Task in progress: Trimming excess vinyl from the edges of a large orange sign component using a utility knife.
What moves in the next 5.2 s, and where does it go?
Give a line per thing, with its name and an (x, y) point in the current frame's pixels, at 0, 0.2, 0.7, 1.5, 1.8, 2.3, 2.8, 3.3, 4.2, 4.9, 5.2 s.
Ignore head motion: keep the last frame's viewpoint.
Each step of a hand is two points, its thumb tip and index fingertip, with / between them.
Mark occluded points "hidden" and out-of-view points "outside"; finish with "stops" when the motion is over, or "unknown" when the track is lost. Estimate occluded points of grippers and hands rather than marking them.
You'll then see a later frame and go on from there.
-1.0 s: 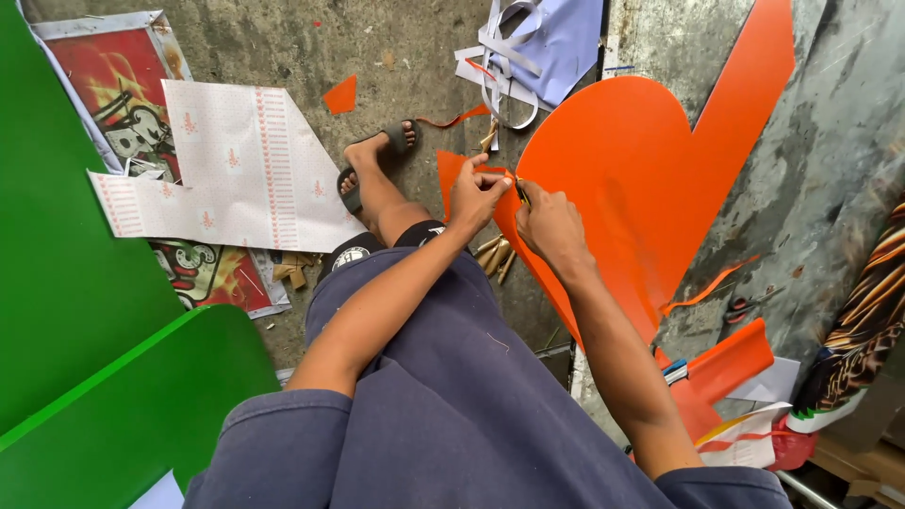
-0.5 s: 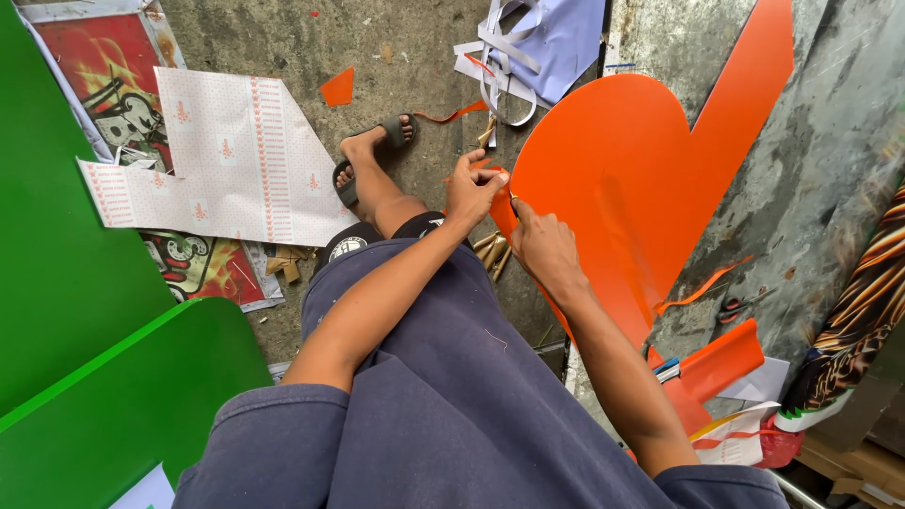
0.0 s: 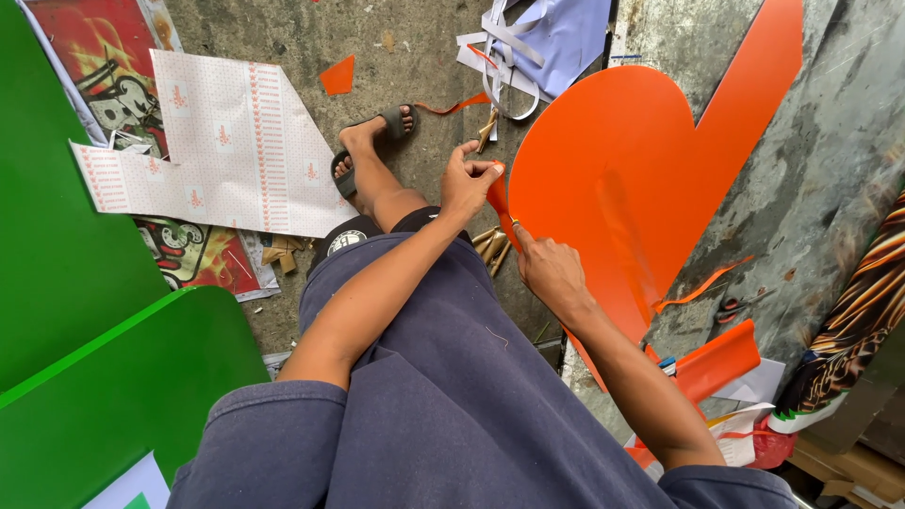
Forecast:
large orange sign panel: (643, 184) (643, 184) (643, 184) (643, 184) (643, 184) (643, 184) (637, 223) (638, 171) (664, 166) (683, 182) (688, 187)
yellow and black utility knife: (518, 230) (518, 226) (514, 229) (536, 272) (553, 301) (566, 322) (617, 309) (538, 364) (495, 300) (514, 241) (516, 290)
orange vinyl trim strip: (496, 191) (492, 195) (496, 213) (488, 210) (491, 213) (501, 273) hidden hidden hidden hidden hidden
left hand: (500, 170)/(478, 143) (499, 162)/(444, 152) (502, 221)/(464, 204) (495, 217)/(462, 202) (493, 217)/(458, 202) (496, 225)/(486, 208) (520, 195)/(500, 177) (542, 75)/(540, 43) (656, 59)/(686, 31) (598, 221)/(602, 234) (599, 221)/(601, 235)
right hand: (528, 252)/(516, 232) (530, 251)/(518, 229) (532, 252)/(518, 235) (553, 287)/(536, 270) (572, 322)/(556, 303) (585, 343)/(565, 322) (607, 319)/(613, 304) (554, 338)/(533, 357) (515, 283)/(502, 287) (549, 214)/(517, 222) (553, 266)/(520, 271)

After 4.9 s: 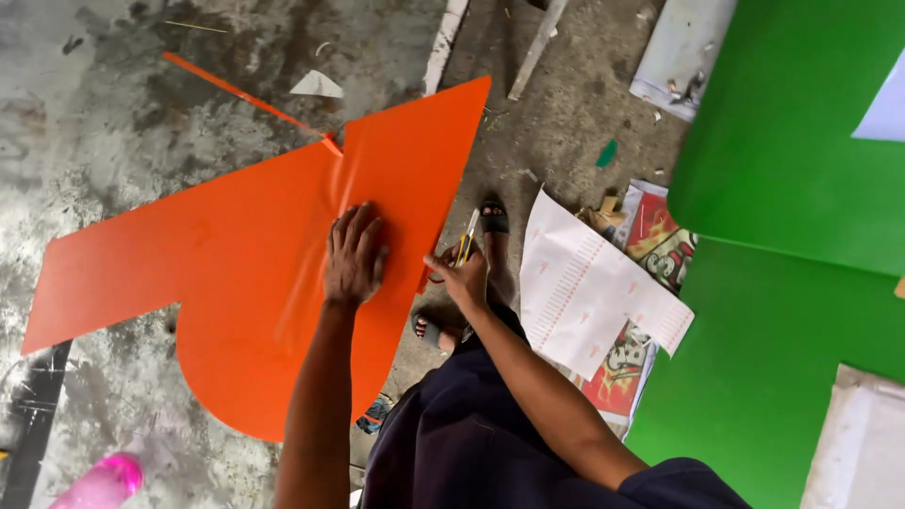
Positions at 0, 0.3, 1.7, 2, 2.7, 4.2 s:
large orange sign panel: (283, 254) (283, 254) (283, 252) (283, 252) (274, 263) (275, 322)
yellow and black utility knife: (465, 243) (486, 193) (457, 259) (513, 115) (477, 302) (419, 278)
left hand: (386, 248)/(379, 223) (386, 249)/(380, 222) (383, 249)/(377, 219) (386, 251)/(379, 223) (385, 252)/(375, 230) (418, 263)/(423, 254)
right hand: (424, 259)/(455, 258) (439, 204)/(471, 208) (421, 255)/(449, 266) (466, 117)/(496, 129) (470, 302)/(469, 281) (421, 258)/(420, 273)

